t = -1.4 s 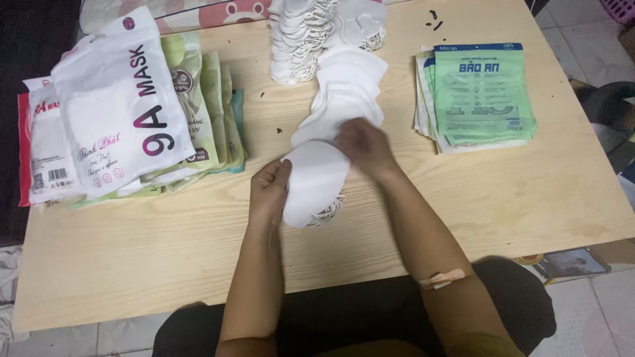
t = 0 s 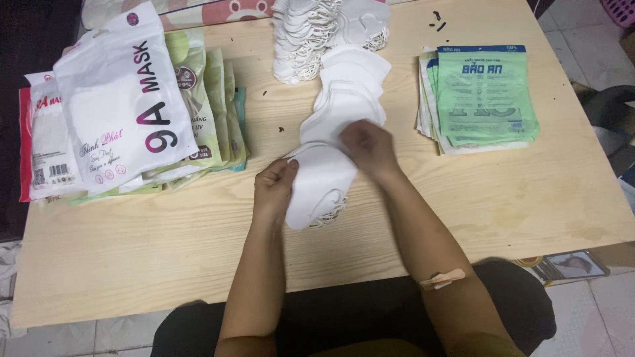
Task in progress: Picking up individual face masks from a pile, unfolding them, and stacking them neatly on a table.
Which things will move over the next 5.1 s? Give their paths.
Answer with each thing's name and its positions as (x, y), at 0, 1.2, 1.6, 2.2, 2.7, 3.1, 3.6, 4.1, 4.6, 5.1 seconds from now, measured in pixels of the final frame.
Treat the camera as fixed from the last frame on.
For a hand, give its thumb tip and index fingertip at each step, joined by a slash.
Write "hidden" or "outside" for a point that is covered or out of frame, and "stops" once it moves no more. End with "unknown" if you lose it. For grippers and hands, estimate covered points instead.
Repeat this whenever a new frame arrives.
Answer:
white face mask: (320, 182) (311, 193) hidden hidden hidden hidden hidden hidden hidden hidden
white face mask: (332, 119) (349, 138) (323, 176) (320, 181) (318, 181) hidden hidden hidden hidden hidden
white face mask: hidden hidden (338, 117) (338, 117) (373, 104) (330, 159) (321, 177) (329, 171) (321, 183) (319, 183)
right hand: (343, 133)/(343, 128) (391, 104)/(391, 105) (345, 142)/(343, 137) (363, 132)/(377, 108) (399, 98)/(405, 96) (347, 136)/(353, 123) (338, 151)/(343, 142) (339, 141)/(346, 131) (336, 156)/(339, 148) (365, 134)/(376, 117)

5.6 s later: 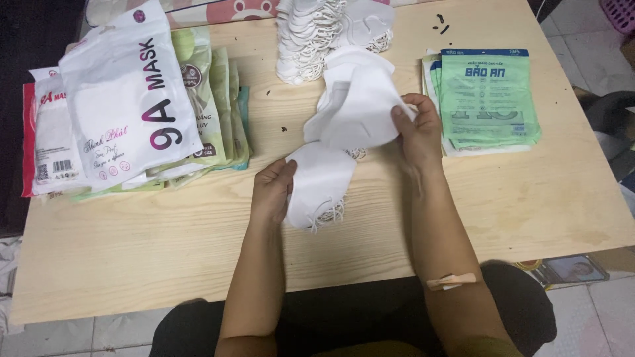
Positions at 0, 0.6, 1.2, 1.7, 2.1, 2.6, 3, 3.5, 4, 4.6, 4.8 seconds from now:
white face mask: (365, 114) (319, 178) (319, 181) (320, 185) (319, 185) hidden hidden hidden hidden hidden hidden
white face mask: hidden (343, 118) (343, 118) (343, 118) (344, 121) (346, 151) (323, 180) (323, 174) (324, 182) (325, 185) (324, 187)
left hand: (296, 163)/(297, 173) (288, 160)/(294, 164) (288, 156)/(296, 167) (299, 162)/(303, 159) (297, 164)/(299, 161) (298, 163)/(302, 160) (288, 162)/(295, 161) (293, 163)/(297, 162) (292, 163)/(298, 164) (308, 166)/(309, 160) (306, 167)/(306, 160)
right hand: (392, 111)/(399, 100) (337, 158)/(330, 145) (336, 169)/(327, 155) (362, 138)/(383, 112) (372, 120)/(380, 117) (376, 125)/(381, 111) (342, 154)/(337, 140) (348, 141)/(344, 132) (345, 154)/(342, 147) (341, 152)/(339, 150) (369, 127)/(380, 112)

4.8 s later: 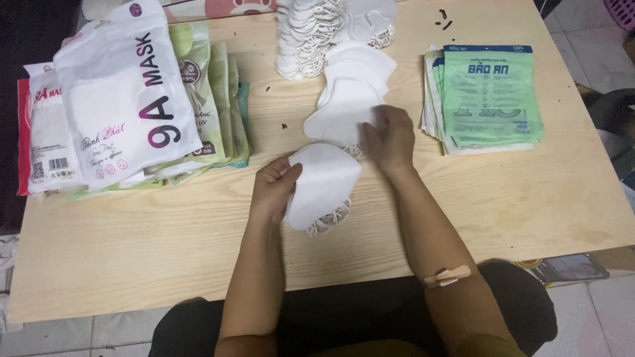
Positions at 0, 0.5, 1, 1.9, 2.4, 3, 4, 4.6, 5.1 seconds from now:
white face mask: (341, 115) (351, 112) (336, 162) (330, 180) (329, 168) (328, 178) (329, 182) (326, 180) (328, 193)
white face mask: hidden hidden hidden (348, 111) (348, 111) (348, 111) (348, 111) (348, 111) (376, 102)
left hand: (305, 164)/(305, 157) (301, 169)/(305, 162) (293, 155)/(305, 160) (291, 159)/(299, 169) (282, 152)/(291, 171) (281, 151)/(294, 168) (300, 158)/(300, 153) (289, 160)/(293, 157) (307, 165)/(311, 163)
right hand: (369, 124)/(380, 108) (380, 110)/(387, 105) (359, 134)/(363, 122) (347, 154)/(347, 145) (350, 139)/(351, 128) (346, 151)/(348, 144) (343, 152)/(343, 146) (370, 122)/(392, 97) (404, 96)/(414, 92)

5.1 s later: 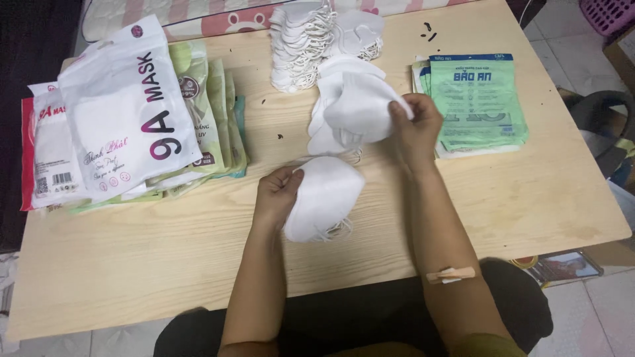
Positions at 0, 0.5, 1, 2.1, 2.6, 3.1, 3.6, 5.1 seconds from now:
white face mask: (364, 109) (329, 168) (319, 177) (318, 190) (320, 192) (320, 191) (318, 190) hidden
white face mask: hidden hidden (342, 124) (342, 124) (342, 124) (339, 129) (358, 112) (319, 189)
left hand: (302, 171)/(306, 170) (291, 167)/(297, 168) (286, 162)/(293, 162) (296, 165)/(300, 161) (301, 166)/(303, 162) (303, 166)/(305, 165) (300, 166)/(302, 163) (298, 169)/(300, 169)
right hand: (391, 103)/(400, 99) (355, 145)/(355, 131) (343, 156)/(345, 148) (336, 167)/(338, 159) (360, 131)/(377, 107) (363, 125)/(370, 119) (391, 105)/(398, 91) (386, 99)/(390, 98)

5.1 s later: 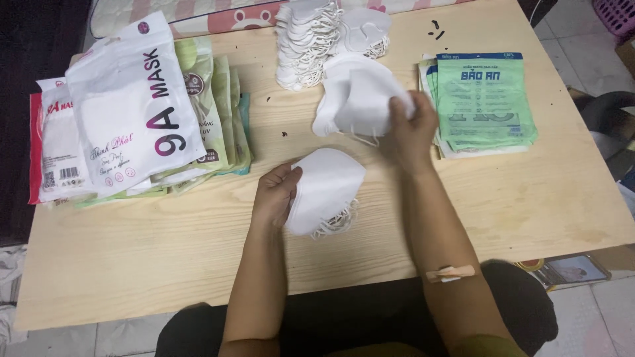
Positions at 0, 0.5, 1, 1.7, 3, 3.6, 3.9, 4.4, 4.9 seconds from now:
stack of white face masks: (324, 190) (321, 192) (321, 188) (325, 192) (327, 194) (315, 199) (326, 194) (327, 190) (326, 188)
white face mask: (369, 102) (324, 178) (323, 184) (325, 190) hidden hidden hidden hidden hidden
white face mask: hidden (354, 89) (354, 89) (352, 91) (329, 192) (315, 197) (326, 193) (328, 188) hidden
small bunch of white face masks: hidden hidden hidden hidden hidden (320, 152) (348, 125) (364, 121) (364, 121)
white face mask: hidden hidden hidden hidden hidden hidden (355, 122) (370, 105) (326, 184)
right hand: (394, 98)/(398, 96) (341, 149)/(345, 145) (343, 149)/(343, 149) (369, 91)/(376, 84) (346, 150)/(346, 144) (338, 160)/(340, 143) (371, 124)/(386, 96) (388, 105)/(396, 101) (337, 163)/(339, 155)

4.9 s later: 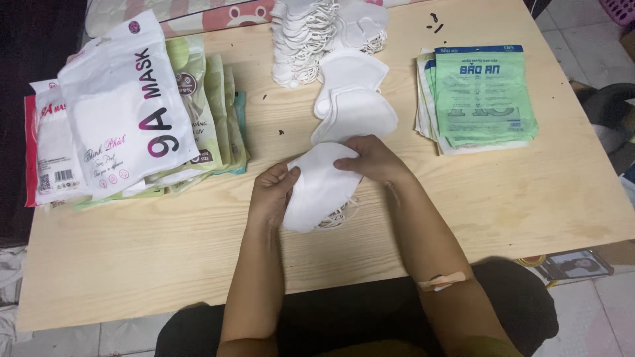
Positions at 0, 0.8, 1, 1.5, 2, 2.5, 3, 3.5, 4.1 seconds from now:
white face mask: (358, 117) (358, 117) (358, 117) (365, 118) (318, 184) (321, 188) (319, 189) (317, 190) hidden
white face mask: hidden hidden hidden hidden (355, 119) (355, 119) (354, 122) (365, 124) (319, 180)
right hand: (331, 164)/(334, 155) (373, 117)/(376, 116) (370, 134)/(394, 101) (396, 108)/(404, 104) (334, 158)/(337, 152) (370, 128)/(390, 104) (387, 109)/(394, 108) (413, 106)/(419, 99) (342, 154)/(343, 145)

